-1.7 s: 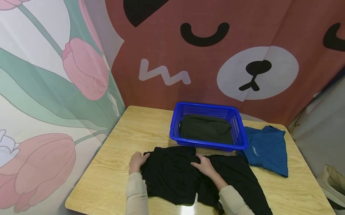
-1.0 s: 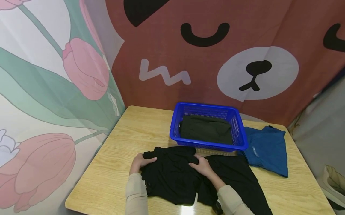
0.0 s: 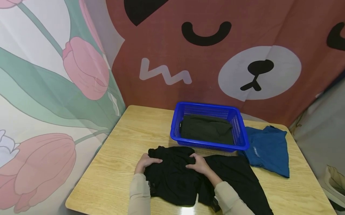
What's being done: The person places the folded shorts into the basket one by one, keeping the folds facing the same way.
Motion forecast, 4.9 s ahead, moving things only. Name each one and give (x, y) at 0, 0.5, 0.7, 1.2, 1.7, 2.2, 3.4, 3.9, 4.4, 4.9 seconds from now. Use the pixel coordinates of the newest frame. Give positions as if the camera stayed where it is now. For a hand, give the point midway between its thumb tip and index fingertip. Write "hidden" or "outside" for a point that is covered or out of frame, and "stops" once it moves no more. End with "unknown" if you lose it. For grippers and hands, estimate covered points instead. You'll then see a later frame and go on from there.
folded black shorts: (173, 174) (173, 174) (173, 174) (173, 173) (172, 172) (172, 169) (167, 166) (173, 164) (179, 162) (183, 160)
left hand: (159, 160) (161, 159) (161, 158) (163, 155) (162, 153) (160, 148) (151, 147) (155, 147) (163, 149) (168, 149)
right hand: (189, 163) (186, 163) (185, 163) (187, 160) (187, 159) (186, 156) (184, 156) (186, 147) (187, 141) (187, 139)

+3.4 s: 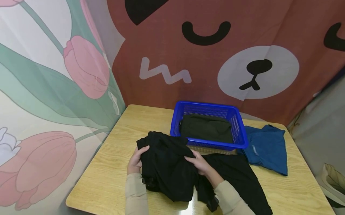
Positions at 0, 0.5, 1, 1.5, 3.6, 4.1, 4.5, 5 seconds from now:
folded black shorts: (168, 164) (174, 162) (179, 160) (183, 158) (200, 146) (202, 140) (204, 135) (206, 127)
left hand: (151, 145) (155, 146) (163, 147) (168, 147) (181, 143) (182, 135) (183, 129) (186, 122)
right hand: (184, 154) (186, 145) (187, 139) (187, 137) (215, 123) (227, 124) (229, 119) (233, 112)

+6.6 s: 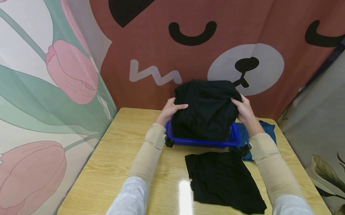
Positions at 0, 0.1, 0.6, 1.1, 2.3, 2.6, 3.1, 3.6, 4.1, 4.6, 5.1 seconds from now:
folded black shorts: (205, 110) (205, 110) (204, 112) (204, 115) (200, 117) (199, 119) (199, 122) (199, 124) stops
left hand: (187, 101) (186, 101) (189, 107) (189, 111) (187, 114) (184, 116) (182, 120) (182, 121) (181, 121) (179, 120) (198, 122)
right hand: (232, 93) (232, 93) (230, 95) (226, 100) (220, 102) (218, 105) (217, 109) (217, 111) (219, 113) (219, 116) (203, 123)

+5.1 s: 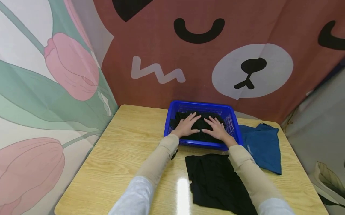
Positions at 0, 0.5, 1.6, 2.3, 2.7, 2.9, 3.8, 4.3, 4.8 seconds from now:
left hand: (201, 123) (196, 129) (192, 131) (192, 130) (193, 129) (193, 129) (195, 127) (198, 129) (198, 132)
right hand: (206, 124) (204, 131) (211, 135) (211, 134) (211, 133) (211, 133) (218, 132) (224, 136) (227, 143)

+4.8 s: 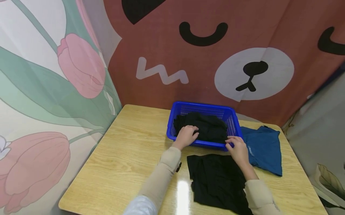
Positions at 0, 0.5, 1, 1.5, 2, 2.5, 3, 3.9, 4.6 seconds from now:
left hand: (200, 132) (199, 137) (198, 144) (199, 152) (199, 158) (196, 159) (191, 158) (202, 166) (209, 175)
right hand: (228, 143) (233, 153) (234, 160) (236, 166) (240, 169) (244, 169) (250, 171) (245, 172) (238, 175)

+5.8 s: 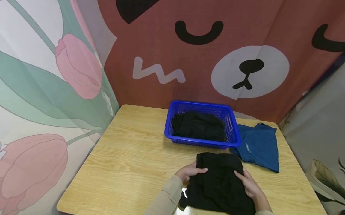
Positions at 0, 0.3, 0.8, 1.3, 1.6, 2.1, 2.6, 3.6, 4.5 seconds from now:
folded black shorts: (219, 183) (220, 181) (218, 179) (218, 174) (218, 170) (216, 164) (212, 158) (210, 144) (209, 131)
left hand: (209, 167) (209, 166) (208, 164) (207, 159) (206, 155) (204, 149) (201, 143) (198, 130) (197, 117)

